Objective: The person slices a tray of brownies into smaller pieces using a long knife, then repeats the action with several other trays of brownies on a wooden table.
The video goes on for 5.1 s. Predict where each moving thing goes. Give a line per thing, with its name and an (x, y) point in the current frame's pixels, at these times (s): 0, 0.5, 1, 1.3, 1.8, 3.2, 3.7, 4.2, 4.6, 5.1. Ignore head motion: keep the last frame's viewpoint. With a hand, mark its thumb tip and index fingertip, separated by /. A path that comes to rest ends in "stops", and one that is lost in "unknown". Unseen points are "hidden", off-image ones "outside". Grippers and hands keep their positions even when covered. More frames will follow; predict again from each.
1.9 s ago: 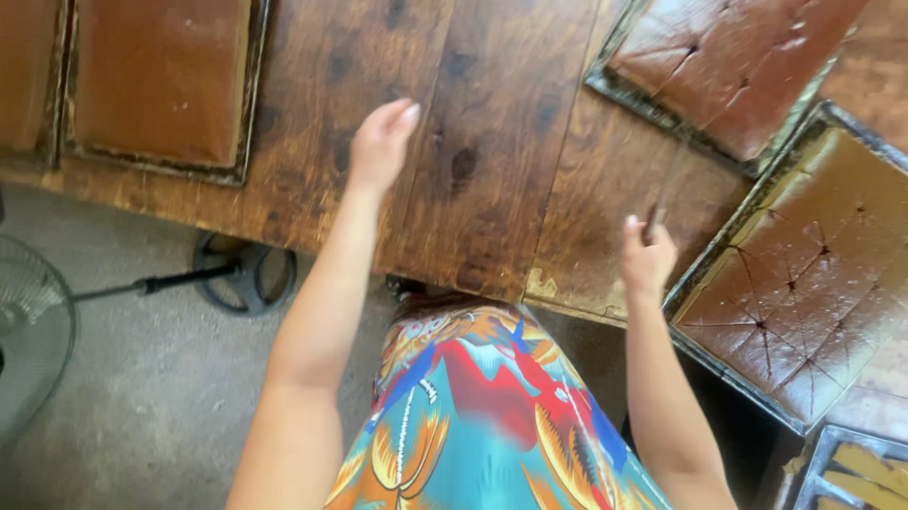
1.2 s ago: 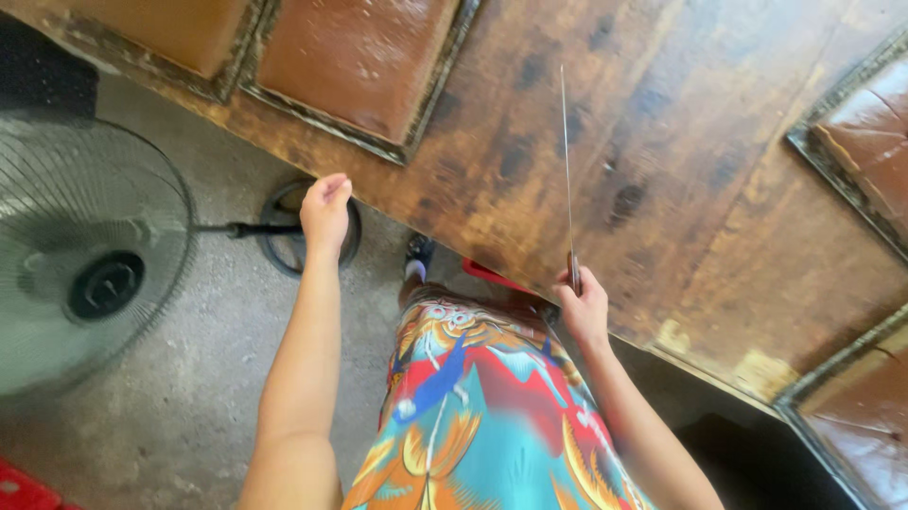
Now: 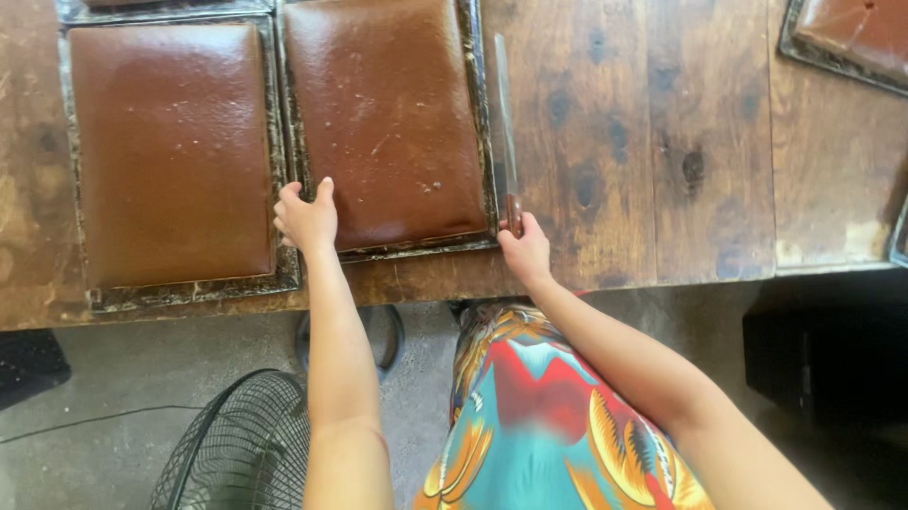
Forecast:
long knife with wooden handle: (506, 137) (532, 138) (665, 178) (744, 196) (812, 194) (629, 140) (630, 146) (633, 151) (634, 151) (699, 149)
metal tray of brownies: (387, 116) (416, 133) (542, 178) (612, 187) (650, 194) (667, 194) stops
left hand: (330, 182)/(296, 185) (366, 209)/(328, 209) (495, 258)/(455, 251) (565, 268)/(524, 253) (567, 272)/(538, 264) (609, 333)/(567, 290) (617, 328)/(570, 267) stops
right hand: (503, 231)/(508, 224) (530, 241)/(540, 237) (648, 275)/(655, 268) (710, 290)/(715, 280) (757, 284)/(765, 281) (650, 184)/(622, 199) (652, 189)/(623, 202) (653, 199)/(629, 214) (651, 194)/(628, 210) (719, 190)/(689, 206)

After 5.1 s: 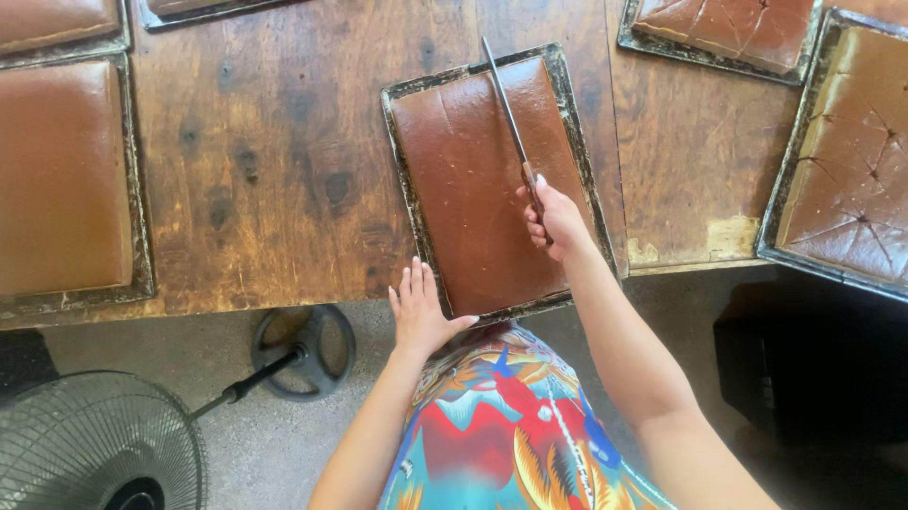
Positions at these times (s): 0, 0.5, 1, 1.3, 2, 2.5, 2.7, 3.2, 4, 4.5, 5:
long knife with wooden handle: (516, 139) (512, 145) (466, 155) (469, 173) (468, 163) (473, 171) (470, 162) (490, 221) (503, 275) (510, 307) (603, 419)
right hand: (541, 178)/(522, 196) (531, 180)/(514, 198) (491, 198)/(474, 215) (492, 214)/(476, 230) (491, 199)/(480, 222) (496, 211)/(486, 231) (496, 202)/(485, 224) (512, 254)/(499, 275) (532, 329)/(517, 348) (529, 376)/(526, 354) (635, 466)/(611, 488)

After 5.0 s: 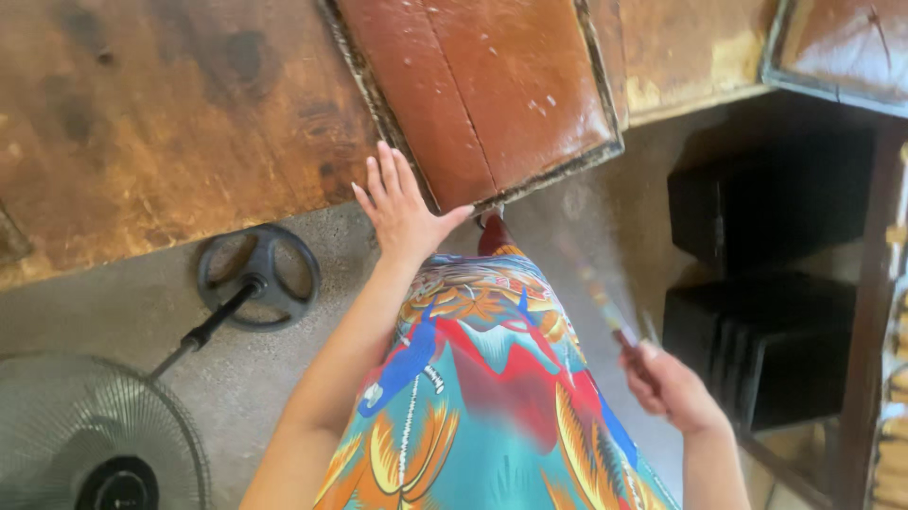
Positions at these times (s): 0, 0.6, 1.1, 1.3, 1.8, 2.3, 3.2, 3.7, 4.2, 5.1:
long knife with wooden handle: (603, 305) (514, 11) outside outside outside outside (531, 89) (551, 160) (578, 225) outside
metal tray of brownies: (468, 57) (468, 57) (468, 57) (468, 57) (468, 57) (468, 57) (468, 57) (468, 57) (468, 57) (473, 15)
left hand: (468, 212)/(391, 151) (465, 231)/(400, 162) (468, 227)/(400, 158) (467, 226)/(401, 157) (468, 221)/(399, 153) (470, 218)/(402, 150) (474, 215)/(404, 153) (473, 216)/(404, 153) (475, 211)/(402, 150) (409, 187)/(409, 195)
right hand: (636, 345)/(611, 366) (545, 60)/(520, 91) (541, 61)/(518, 93) (543, 61)/(520, 91) (534, 49)/(518, 81) (530, 30)/(514, 66) (566, 149)/(548, 177) (585, 215)/(565, 237) (609, 297)/(594, 297) (613, 10)/(617, 25)

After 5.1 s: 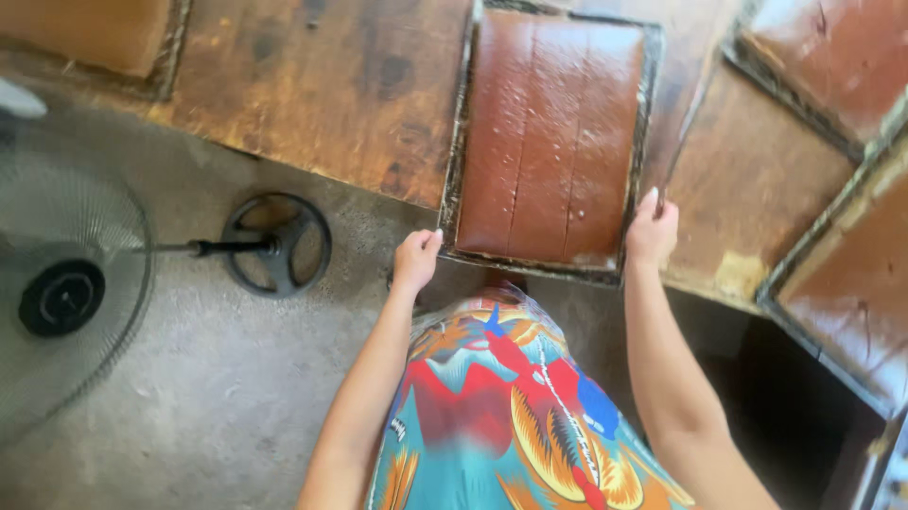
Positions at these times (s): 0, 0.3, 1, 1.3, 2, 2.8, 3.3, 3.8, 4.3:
long knife with wooden handle: (684, 135) (677, 90) (676, 264) (618, 229) (480, 145) (475, 151) (475, 148) (479, 175) (477, 175)
metal tray of brownies: (549, 139) (522, 128) (537, 134) (529, 116) (528, 150) stops
left hand: (436, 233)/(432, 241) (434, 239)/(430, 250) (380, 126)/(377, 126) (406, 120)/(386, 130) (422, 249)/(397, 206) (442, 268)/(408, 199) (450, 269)/(410, 199) stops
right hand: (649, 192)/(649, 205) (648, 166)/(641, 176) (614, 320)/(607, 319) (571, 269)/(563, 269) (501, 214)/(476, 225) (494, 215)/(475, 230) (490, 221)/(472, 234) (494, 246)/(477, 260) (492, 245)/(475, 260)

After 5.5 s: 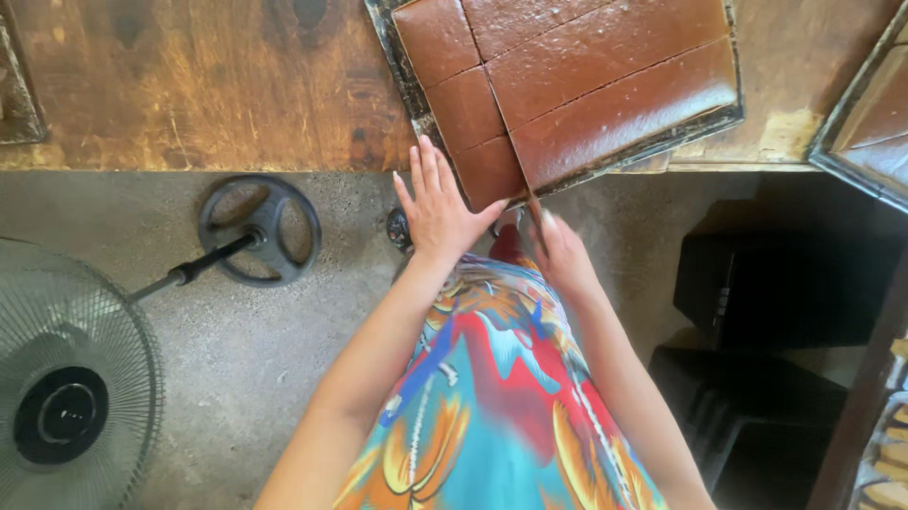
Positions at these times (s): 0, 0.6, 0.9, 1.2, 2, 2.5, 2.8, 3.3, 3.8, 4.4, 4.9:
long knife with wooden handle: (511, 144) (652, 226) (585, 49) (547, 41) (560, 61) (551, 51) (544, 52) (554, 92) (561, 114) (633, 278) (613, 41)
left hand: (502, 206)/(431, 147) (504, 206)/(430, 139) (502, 223)/(440, 148) (499, 216)/(432, 149) (532, 203)/(474, 128) (539, 196)/(487, 123) (531, 189)/(488, 114) (532, 186)/(487, 110) (540, 184)/(495, 105) (551, 192)/(522, 110) (512, 201)/(486, 115)
right hand: (542, 241)/(537, 231) (682, 304)/(647, 315) (624, 143)/(592, 164) (592, 126)/(567, 148) (603, 145)/(577, 166) (595, 135)/(573, 159) (586, 135)/(567, 160) (589, 155)/(571, 182) (598, 186)/(580, 209) (694, 347)/(663, 366) (639, 126)/(605, 148)

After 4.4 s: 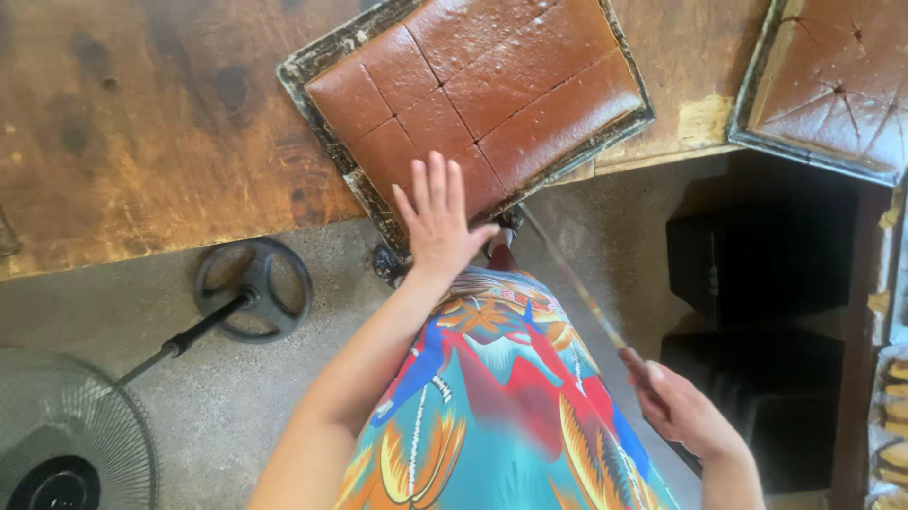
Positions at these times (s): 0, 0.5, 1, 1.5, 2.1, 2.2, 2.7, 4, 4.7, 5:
long knife with wooden handle: (589, 300) (521, 93) (505, 77) (511, 99) (517, 100) (510, 89) (504, 100) (533, 51) (544, 63) (553, 83)
left hand: (495, 231)/(451, 163) (459, 244)/(418, 173) (458, 244)/(403, 188) (503, 209)/(463, 139) (508, 190)/(462, 119) (509, 190)/(462, 119) (510, 196)/(472, 117) (487, 217)/(425, 158) (547, 189)/(520, 107) (554, 180)/(529, 94)
right hand: (654, 363)/(629, 384) (560, 164)/(535, 186) (547, 143)/(526, 167) (547, 161)/(530, 184) (553, 161)/(538, 187) (551, 156)/(537, 183) (548, 180)/(535, 204) (576, 118)/(554, 146) (581, 135)/(562, 161) (591, 155)/(572, 181)

